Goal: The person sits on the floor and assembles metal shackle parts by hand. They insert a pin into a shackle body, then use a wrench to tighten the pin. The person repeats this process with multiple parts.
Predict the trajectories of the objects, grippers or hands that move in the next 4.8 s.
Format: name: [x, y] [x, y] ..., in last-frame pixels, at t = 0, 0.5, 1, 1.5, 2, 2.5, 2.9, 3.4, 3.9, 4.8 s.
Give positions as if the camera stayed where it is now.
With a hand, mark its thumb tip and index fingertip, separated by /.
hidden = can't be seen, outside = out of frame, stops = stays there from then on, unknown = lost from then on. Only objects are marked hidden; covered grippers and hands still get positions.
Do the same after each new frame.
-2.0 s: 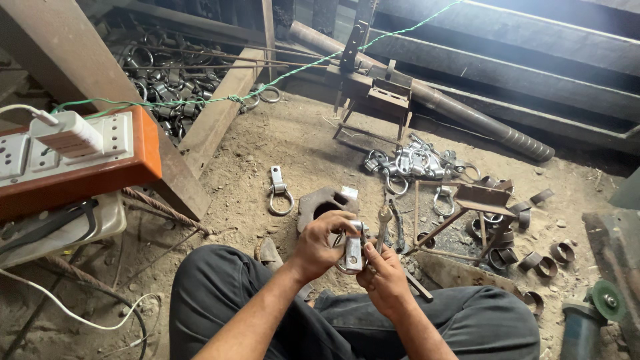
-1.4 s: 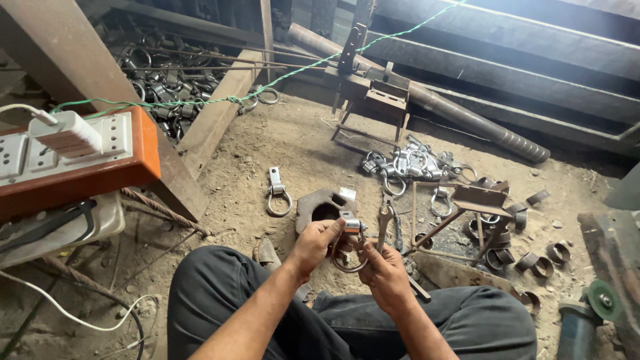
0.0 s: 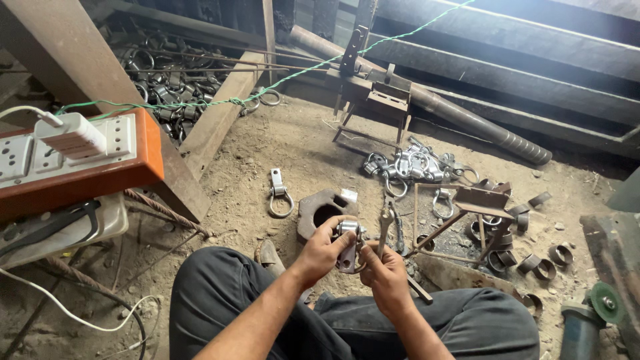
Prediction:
shiny steel ring shackle with flat tab: [349, 245] [344, 243] [345, 251] [344, 242] [342, 232] [347, 233] [336, 240] [342, 244] [345, 246] [323, 223]
open-ended steel wrench: [383, 237] [370, 247] [376, 247] [368, 246] [358, 246] [362, 255] [372, 251] [367, 244] [371, 244] [442, 266]
left hand: [352, 235]/[356, 227] [338, 221]/[350, 220] [344, 227]/[356, 225] [355, 239]/[353, 223] [343, 234]/[341, 215] [350, 233]/[347, 212] [347, 236]/[339, 219] [335, 214]/[353, 217] [344, 243]/[343, 219] [306, 210]/[323, 216]
right hand: [369, 249]/[359, 250] [374, 246]/[373, 243] [375, 247]/[377, 244] [372, 247]/[365, 242] [365, 245]/[344, 249] [370, 249]/[347, 255] [348, 262]/[350, 253] [359, 253]/[352, 258] [363, 253]/[355, 260] [420, 253]/[428, 256]

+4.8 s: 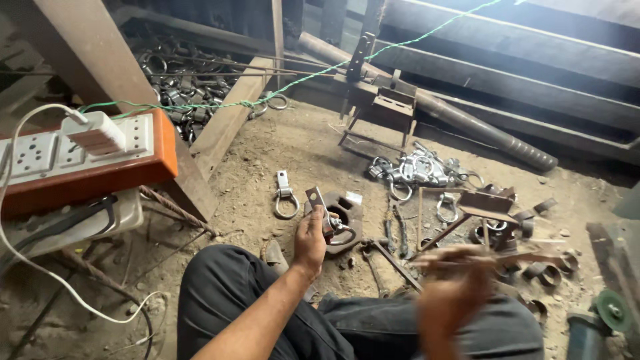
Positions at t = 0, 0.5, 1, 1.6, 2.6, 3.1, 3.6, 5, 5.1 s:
shiny steel ring shackle with flat tab: [331, 222] [329, 226] [335, 223] [346, 237] [358, 258] [360, 260] [363, 259] [359, 258] [356, 251]
open-ended steel wrench: [450, 266] [372, 249] [361, 246] [396, 240] [386, 243] [383, 247] [390, 242] [386, 242] [383, 243]
left hand: [315, 209]/[332, 215] [319, 212]/[332, 216] [309, 207]/[339, 219] [346, 227]/[353, 221] [339, 254]/[365, 246] [344, 261]/[369, 256] [349, 268]/[375, 251] [361, 246]/[362, 232] [356, 235]/[363, 234]
right hand: [428, 252]/[435, 256] [376, 257]/[364, 262] [379, 265]/[379, 266] [386, 249]/[376, 250] [379, 253]/[367, 252] [379, 254]/[366, 254] [386, 252]/[373, 251] [377, 256]/[370, 252] [372, 256]/[368, 253]

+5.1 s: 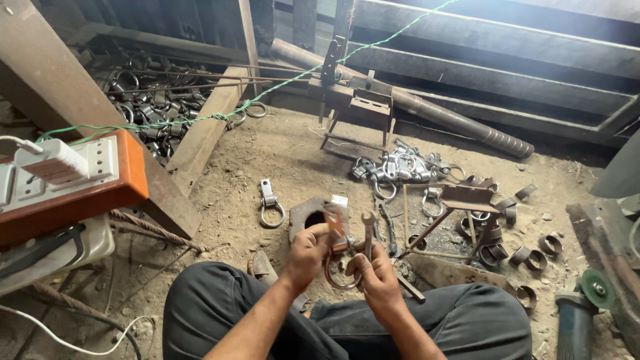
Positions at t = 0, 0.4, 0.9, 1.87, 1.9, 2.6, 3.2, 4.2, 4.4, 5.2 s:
shiny steel ring shackle with flat tab: [341, 252] [348, 256] [362, 269] [412, 141] [413, 137] hidden hidden hidden hidden hidden
shiny steel ring shackle with flat tab: [270, 204] [270, 204] [270, 204] [270, 204] [270, 204] [270, 204] [270, 204] [337, 213] [339, 234] [316, 249]
open-ended steel wrench: [368, 241] [372, 244] [379, 247] [384, 236] [379, 237] [361, 237] [342, 231] [364, 228] [365, 240] [344, 233]
left hand: [339, 237]/[346, 234] [334, 246]/[345, 232] [339, 275]/[360, 271] [305, 225]/[314, 220] [304, 226]/[313, 221] [268, 203]/[265, 199] [265, 214]/[254, 213] [323, 221]/[332, 226] [325, 242]/[333, 246] [310, 252]/[315, 253]
right hand: [358, 256]/[354, 252] [363, 253]/[358, 252] [370, 251]/[364, 251] [371, 247]/[367, 244] [367, 247]/[364, 246] [354, 255]/[351, 254] [340, 248]/[338, 240] [360, 240]/[353, 241] [354, 257]/[353, 254] [356, 252]/[354, 256]

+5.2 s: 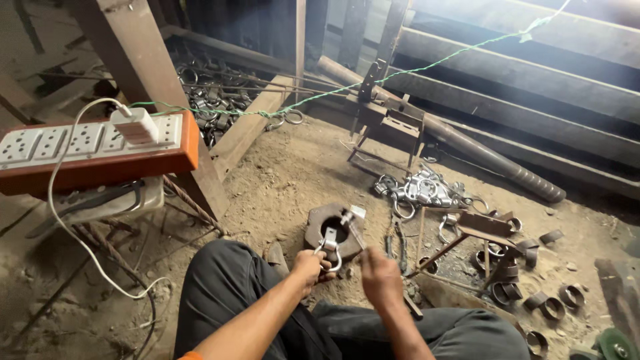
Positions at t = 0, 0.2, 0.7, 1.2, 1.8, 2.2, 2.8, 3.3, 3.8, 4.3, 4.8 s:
shiny steel ring shackle with flat tab: [329, 249] [345, 228] [371, 240] [347, 251] [325, 246] [321, 242] [325, 242] [325, 248] [323, 255] [324, 260] [339, 283]
open-ended steel wrench: [357, 236] [387, 247] [389, 245] [352, 276] [347, 255] [337, 258] [340, 258] [339, 264] [337, 272] [336, 276] [367, 273]
left hand: [323, 251]/[327, 254] [331, 241]/[338, 239] [350, 255]/[361, 255] [340, 240]/[354, 243] [318, 222]/[326, 240] [309, 219]/[325, 238] [316, 219]/[328, 243] [318, 223]/[323, 249] [318, 231]/[323, 259] [320, 233]/[325, 258] [341, 249]/[339, 279]
right hand: [364, 255]/[362, 259] [377, 256]/[370, 252] [377, 256]/[374, 249] [349, 263]/[341, 259] [350, 261]/[349, 253] [341, 267]/[339, 258] [342, 269]/[342, 262] [341, 273]/[343, 269] [335, 280]/[334, 284] [336, 283]/[344, 292] [361, 286]/[375, 282]

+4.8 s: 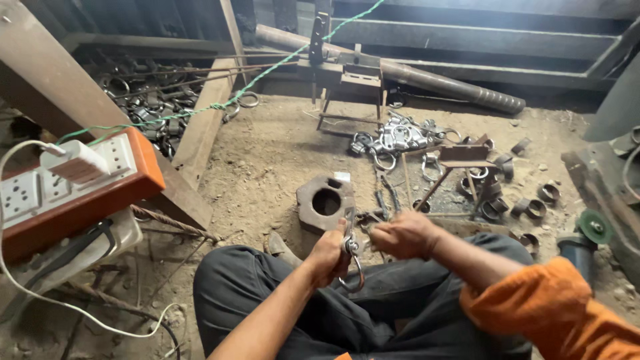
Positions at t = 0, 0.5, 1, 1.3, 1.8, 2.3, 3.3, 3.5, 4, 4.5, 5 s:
shiny steel ring shackle with flat tab: [349, 250] [334, 228] [334, 224] [342, 231] [336, 225] [330, 210] [346, 236] [330, 224] [325, 214] [326, 212] [336, 254]
open-ended steel wrench: [373, 232] [362, 237] [349, 237] [358, 237] [371, 225] [344, 231] [367, 236] [367, 230] [342, 233] [345, 232] [357, 246]
left hand: [342, 218]/[348, 246] [319, 202]/[332, 227] [316, 203]/[333, 228] [324, 202]/[342, 219] [319, 199]/[338, 212] [321, 201]/[328, 216] [334, 210]/[347, 230] [314, 203]/[329, 226] [317, 206]/[326, 220] [318, 204]/[330, 222] [332, 218]/[336, 248]
right hand: [371, 246]/[384, 238] [364, 236]/[373, 251] [351, 242]/[357, 256] [359, 240]/[375, 245] [367, 230]/[378, 244] [348, 238]/[352, 261] [367, 240]/[377, 235] [364, 237]/[374, 251] [348, 237]/[353, 262] [349, 237]/[356, 254] [352, 250]/[366, 240]

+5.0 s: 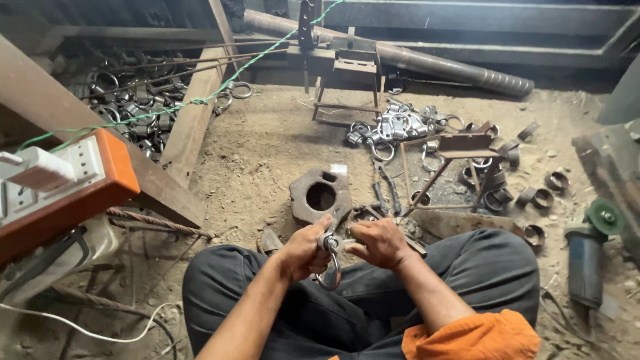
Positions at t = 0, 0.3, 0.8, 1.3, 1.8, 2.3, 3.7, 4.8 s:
shiny steel ring shackle with flat tab: [329, 252] [321, 230] [320, 212] [327, 211] [325, 228] [329, 246] [313, 221] [318, 238]
open-ended steel wrench: [352, 243] [355, 224] [335, 235] [338, 232] [340, 230] [363, 224] [332, 235] [344, 239]
left hand: [325, 214]/[329, 246] [305, 202]/[320, 221] [310, 207]/[316, 219] [320, 204]/[322, 219] [310, 204]/[320, 226] [321, 209]/[330, 239] [299, 200]/[315, 220] [307, 208]/[319, 234]
right hand: [346, 247]/[361, 237] [352, 228]/[365, 243] [340, 237]/[344, 265] [341, 235]/[347, 261] [346, 226]/[348, 237] [370, 215]/[367, 234] [336, 238]/[343, 256] [342, 246]/[372, 239]

